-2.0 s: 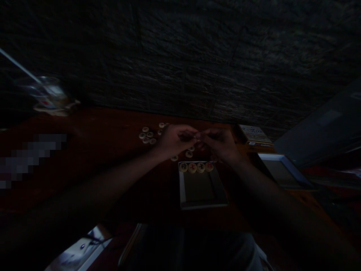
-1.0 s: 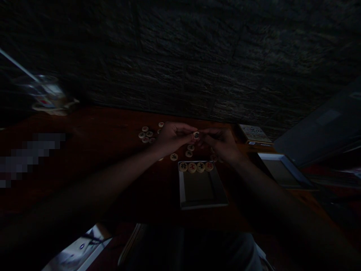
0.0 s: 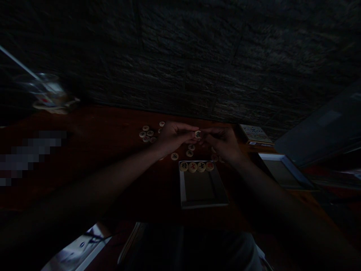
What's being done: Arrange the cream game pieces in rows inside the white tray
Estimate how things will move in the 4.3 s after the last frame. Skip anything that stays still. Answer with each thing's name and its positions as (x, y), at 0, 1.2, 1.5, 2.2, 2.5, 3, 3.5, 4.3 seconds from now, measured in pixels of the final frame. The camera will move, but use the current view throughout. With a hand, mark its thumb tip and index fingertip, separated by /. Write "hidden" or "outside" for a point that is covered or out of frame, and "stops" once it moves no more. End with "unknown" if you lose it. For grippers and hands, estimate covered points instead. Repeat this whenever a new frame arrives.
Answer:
right hand: (197, 134)/(196, 135) (197, 135)/(196, 132) (198, 133)/(196, 134) (199, 134)/(198, 132) (198, 136)/(196, 130) (199, 131)/(199, 134) (198, 135)/(198, 127) (200, 131)/(199, 131)

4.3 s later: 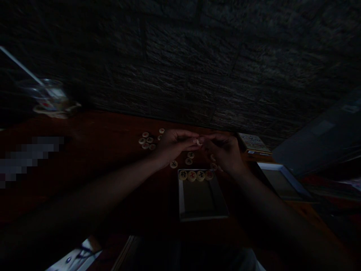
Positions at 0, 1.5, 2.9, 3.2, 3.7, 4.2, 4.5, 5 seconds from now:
left hand: (202, 140)/(200, 137) (202, 139)/(200, 146) stops
right hand: (199, 140)/(198, 140) (197, 147)/(196, 137) stops

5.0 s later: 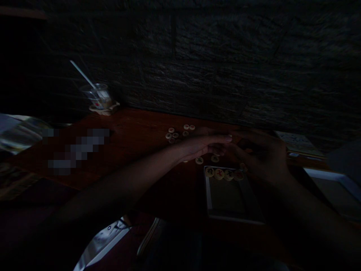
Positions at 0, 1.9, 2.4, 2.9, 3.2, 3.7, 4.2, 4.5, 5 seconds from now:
right hand: (228, 144)/(226, 135) (110, 147)/(99, 135) (167, 119)/(155, 106) (231, 137)/(228, 131) (229, 147)/(228, 136) (229, 151)/(227, 137) stops

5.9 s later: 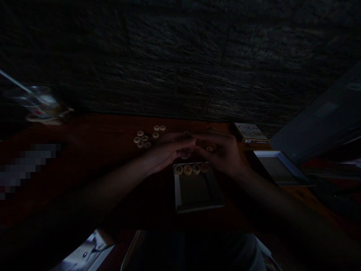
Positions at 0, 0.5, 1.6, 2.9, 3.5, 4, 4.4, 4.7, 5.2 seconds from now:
round cream game piece: hidden (195, 138) (195, 139) hidden (196, 142) (194, 138) (193, 137) (192, 139) (184, 170)
left hand: (198, 141)/(197, 141) (197, 139)/(196, 137) (195, 141)/(198, 135) (194, 142)/(198, 136) (196, 148)/(198, 136) (195, 142)/(195, 133) (194, 138)/(196, 134) (194, 139)/(194, 132) (182, 130)/(186, 134)
right hand: (193, 148)/(189, 137) (194, 147)/(191, 135) (193, 141)/(194, 142) (193, 142)/(191, 143) (191, 144)/(192, 143) (194, 144)/(192, 138) (195, 144)/(192, 134) (195, 145)/(191, 135) (190, 176)/(180, 170)

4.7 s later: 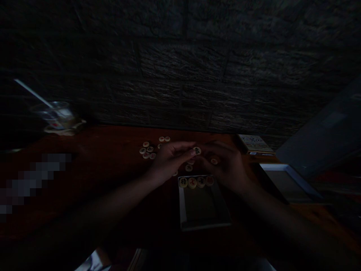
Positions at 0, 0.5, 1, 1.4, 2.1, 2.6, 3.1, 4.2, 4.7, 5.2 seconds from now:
round cream game piece: (197, 151) (188, 183) hidden hidden hidden hidden hidden (183, 192) stops
round cream game piece: hidden hidden hidden hidden hidden hidden hidden (172, 158) (173, 156) (196, 155)
left hand: (199, 151)/(198, 144) (186, 142)/(190, 146) (192, 148)/(194, 153) (195, 151)/(196, 159) (195, 153)/(196, 159) (192, 150)/(194, 154) (182, 140)/(186, 144) (168, 164)/(172, 162) (174, 161)/(179, 155) (201, 162)/(197, 154)
right hand: (200, 157)/(196, 147) (195, 190)/(184, 183) (198, 198)/(180, 202) (199, 197)/(180, 202) (194, 193)/(181, 196) (195, 197)/(184, 199) (192, 192)/(192, 198) (214, 148)/(210, 152) (211, 149)/(208, 152) (197, 156)/(195, 159)

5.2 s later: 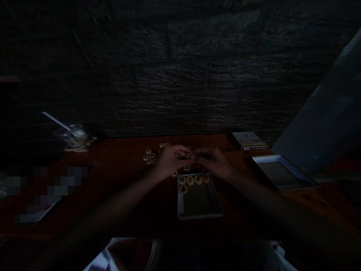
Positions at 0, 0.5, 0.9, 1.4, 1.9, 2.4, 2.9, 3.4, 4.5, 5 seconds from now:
right hand: (190, 156)/(190, 159) (191, 157)/(192, 159) (189, 158)/(191, 159) (189, 163)/(189, 156) (189, 160)/(192, 158) (189, 157)/(191, 157) (189, 159)/(191, 155) (190, 160)/(190, 153) (190, 154)/(191, 154) (190, 159)/(192, 154)

